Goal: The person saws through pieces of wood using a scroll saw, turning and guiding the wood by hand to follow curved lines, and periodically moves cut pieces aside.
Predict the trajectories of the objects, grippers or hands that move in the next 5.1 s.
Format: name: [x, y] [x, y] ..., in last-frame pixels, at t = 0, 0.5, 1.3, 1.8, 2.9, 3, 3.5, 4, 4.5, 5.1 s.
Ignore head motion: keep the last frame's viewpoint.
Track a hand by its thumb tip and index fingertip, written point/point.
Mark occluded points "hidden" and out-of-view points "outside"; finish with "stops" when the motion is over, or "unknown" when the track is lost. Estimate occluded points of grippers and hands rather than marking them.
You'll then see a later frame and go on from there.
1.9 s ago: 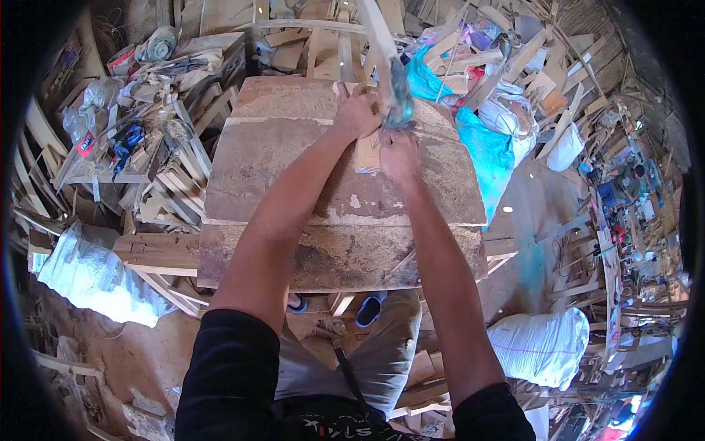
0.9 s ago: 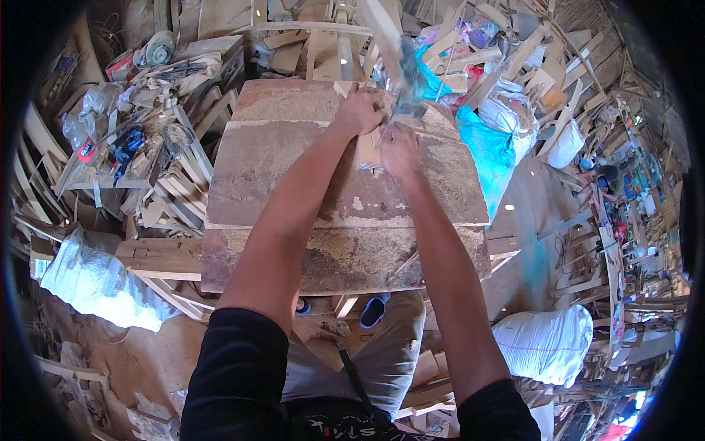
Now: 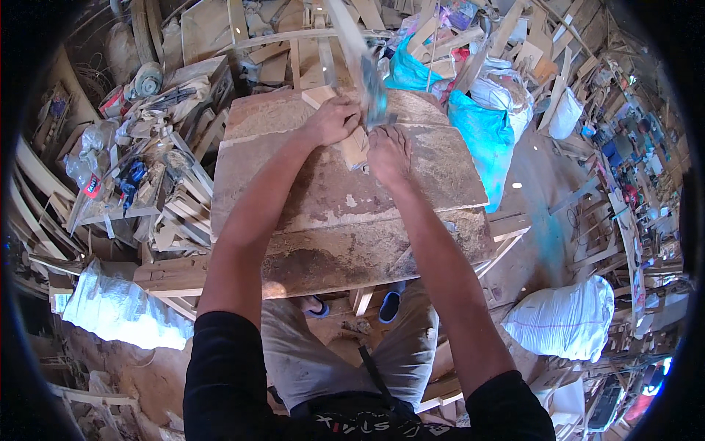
curved narrow wooden piece: [339, 126] [315, 135] [309, 158] [309, 160] [309, 155] [309, 154] [306, 154] [304, 153] [306, 147] [324, 214]
left hand: [356, 119]/[356, 114] [338, 124]/[335, 113] [331, 166]/[325, 137] [326, 170]/[334, 142] [326, 165]/[333, 139] [326, 163]/[334, 137] [326, 162]/[332, 137] [322, 161]/[330, 135] [326, 156]/[334, 131] [285, 190]/[284, 154]
right hand: [371, 134]/[376, 130] [365, 129]/[366, 119] [368, 136]/[366, 128] [369, 134]/[366, 126] [366, 128]/[365, 121] [365, 128]/[365, 122] [365, 126]/[365, 121] [362, 126]/[364, 122] [364, 123]/[365, 117] [409, 209]/[414, 191]

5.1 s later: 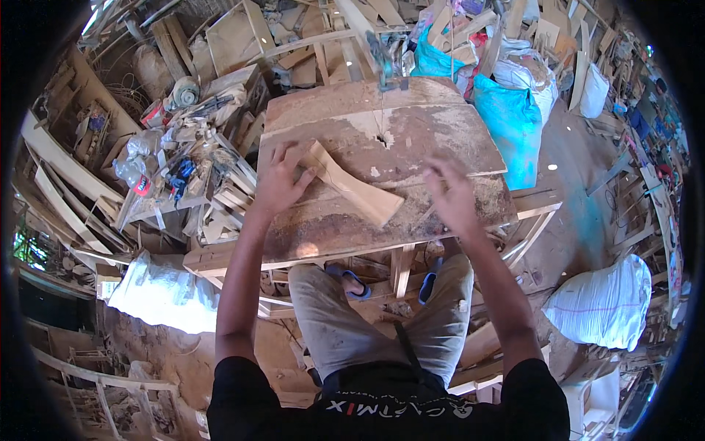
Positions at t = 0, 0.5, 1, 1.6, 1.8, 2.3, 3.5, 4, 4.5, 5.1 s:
curved narrow wooden piece: [351, 186] [349, 182] [348, 156] [359, 171] [354, 173] [345, 151] [342, 147] stops
thin wooden offcut strip: [344, 193] [354, 204] [365, 254] [500, 255] hidden hidden hidden hidden hidden hidden
left hand: [315, 168]/[313, 138] [335, 185]/[314, 173] [319, 172]/[319, 159] [331, 187]/[324, 170] [326, 187]/[320, 169] [319, 164]/[316, 148] [317, 156]/[314, 141] stops
right hand: [425, 175]/[429, 159] [393, 227]/[388, 210] [399, 269]/[396, 249] [505, 276]/[500, 279] [503, 254]/[499, 259] [327, 137]/[334, 131] [327, 135]/[331, 116] stops

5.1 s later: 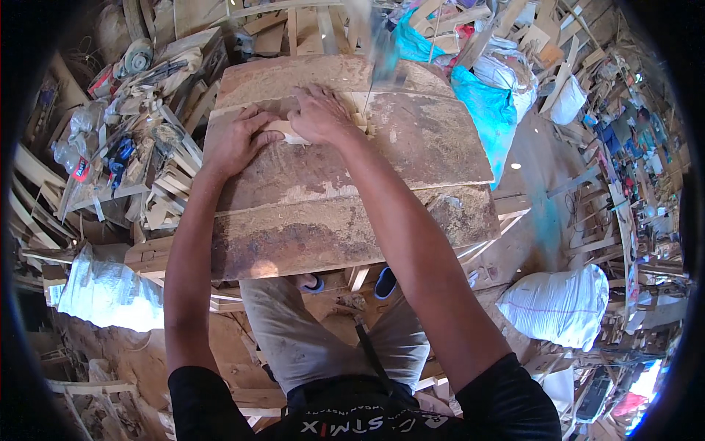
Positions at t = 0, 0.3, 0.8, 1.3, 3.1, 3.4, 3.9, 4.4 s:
curved narrow wooden piece: [312, 127] [312, 127] [311, 126] [309, 123] [239, 106] [258, 175] [421, 287] [463, 370]
left hand: [280, 136]/[275, 119] [280, 135]/[275, 120] [279, 135]/[271, 117] [280, 133]/[273, 116] [222, 131]/[229, 135] [222, 210]/[253, 214] [381, 332]/[382, 306] [187, 209]/[178, 193]
right hand: [292, 112]/[300, 87] [292, 112]/[302, 86] [292, 110]/[300, 85] [292, 109]/[298, 85] [358, 178]/[357, 164] [370, 126]/[367, 109] [402, 327]/[401, 304] [450, 365]/[448, 371]

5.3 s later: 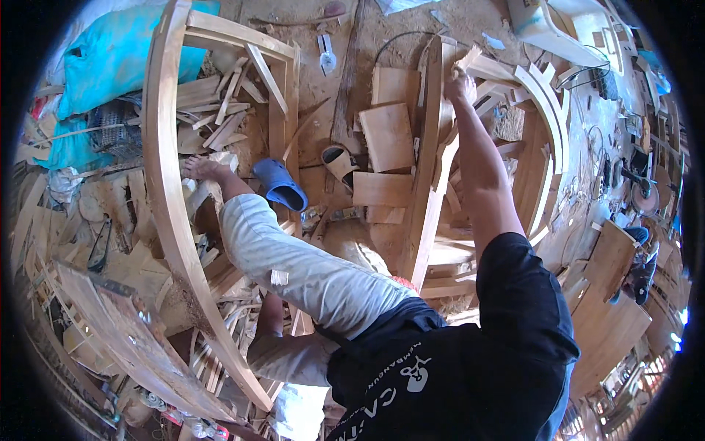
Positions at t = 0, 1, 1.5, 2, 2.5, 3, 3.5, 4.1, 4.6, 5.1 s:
wide rectangular wooden board: [382, 190] [339, 200] [244, 112] [193, 431] [211, 428] [211, 418] [195, 405] [179, 394] [172, 360] [173, 392]
left hand: [219, 240]/[210, 229] [200, 177]/[197, 170] [215, 404]/[214, 397] [239, 413]/[205, 406] [157, 396]/[137, 387] [150, 378]/[144, 376] [130, 358]/[129, 352] [121, 346]/[116, 344] [119, 346]/[114, 343] [118, 342]/[110, 337]
right hand: [447, 75]/[454, 67] [359, 198]/[360, 188] [350, 200]/[333, 156] [248, 404]/[231, 386] [228, 387]/[181, 394] [258, 393]/[203, 386] [209, 400]/[174, 387] [189, 388]/[157, 379] unknown

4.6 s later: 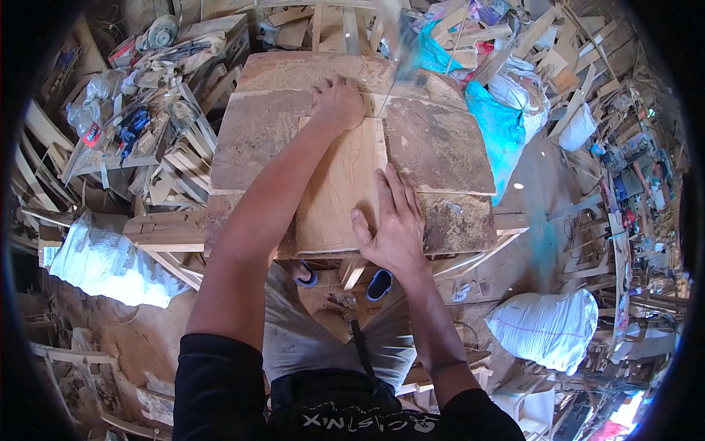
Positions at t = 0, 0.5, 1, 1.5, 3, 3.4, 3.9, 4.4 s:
wide rectangular wooden board: [343, 183] [337, 179] [336, 181] [337, 178] [359, 187] [361, 184] [359, 182] [358, 179]

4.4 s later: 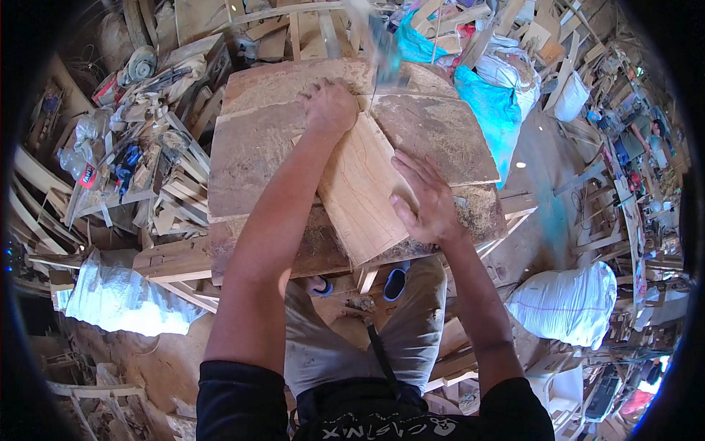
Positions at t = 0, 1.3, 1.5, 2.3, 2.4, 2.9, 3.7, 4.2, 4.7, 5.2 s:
wide rectangular wooden board: [358, 185] [358, 178] [358, 178] [357, 174] [356, 174] [356, 173] [359, 173] [356, 170] [354, 168] [354, 163]
left hand: [343, 96]/[334, 86] [343, 89]/[335, 83] [343, 88]/[336, 82] [342, 89]/[335, 79] [341, 89]/[333, 79] [341, 83]/[335, 78] [350, 110]/[344, 98] [339, 121]/[342, 105] [339, 117]/[342, 103] [336, 113]/[341, 99]

